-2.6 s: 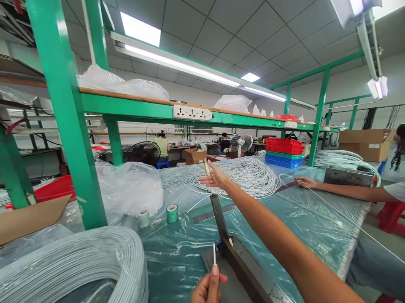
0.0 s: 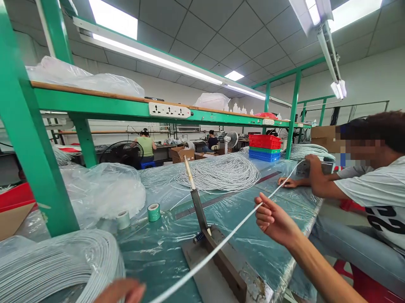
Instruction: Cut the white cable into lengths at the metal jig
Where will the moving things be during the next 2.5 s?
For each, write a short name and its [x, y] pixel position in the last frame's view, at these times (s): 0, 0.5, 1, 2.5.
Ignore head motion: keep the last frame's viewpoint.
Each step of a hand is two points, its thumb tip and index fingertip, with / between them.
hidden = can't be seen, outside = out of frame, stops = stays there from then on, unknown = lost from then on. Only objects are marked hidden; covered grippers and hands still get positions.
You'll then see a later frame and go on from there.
white cable: [231, 235] [242, 231] [252, 227] [231, 244]
metal cutter lever with wooden handle: [194, 190] [194, 190] [194, 190] [222, 211]

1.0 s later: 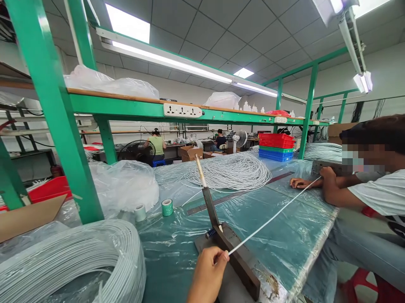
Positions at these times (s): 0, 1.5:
white cable: [266, 224] [244, 239]
metal cutter lever with wooden handle: [206, 188] [236, 207]
left hand: [229, 251]/[229, 262] [228, 252]/[221, 266]

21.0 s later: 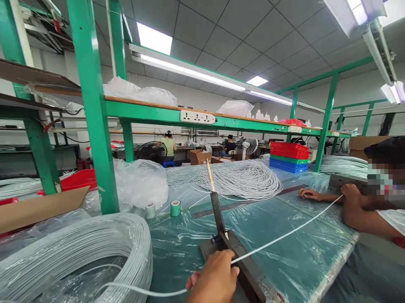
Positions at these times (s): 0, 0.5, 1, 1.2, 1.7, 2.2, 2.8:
white cable: [253, 252] [252, 248] [247, 249] [249, 249] [238, 254] [239, 258] [234, 263]
metal cutter lever with wooden handle: [214, 193] [214, 193] [213, 192] [216, 192] [252, 225] [258, 233] [258, 233]
left hand: [233, 266]/[235, 256] [234, 254]/[234, 273] [233, 252]/[232, 273] [232, 252]/[230, 272] [232, 254]/[230, 269] [233, 259]/[233, 262] [221, 266]/[228, 272]

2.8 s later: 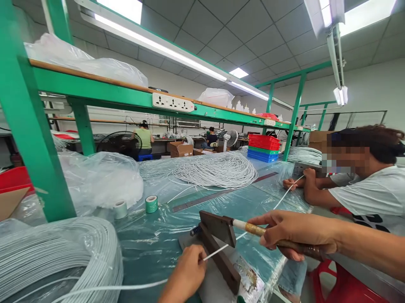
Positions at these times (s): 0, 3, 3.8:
white cable: [212, 254] [170, 238] [217, 233]
metal cutter lever with wooden handle: [234, 222] [192, 191] [192, 185]
left hand: [198, 260]/[205, 264] [170, 243]/[178, 255] unknown
right hand: [264, 242]/[248, 232] [184, 180]/[181, 181] [292, 189]/[293, 195]

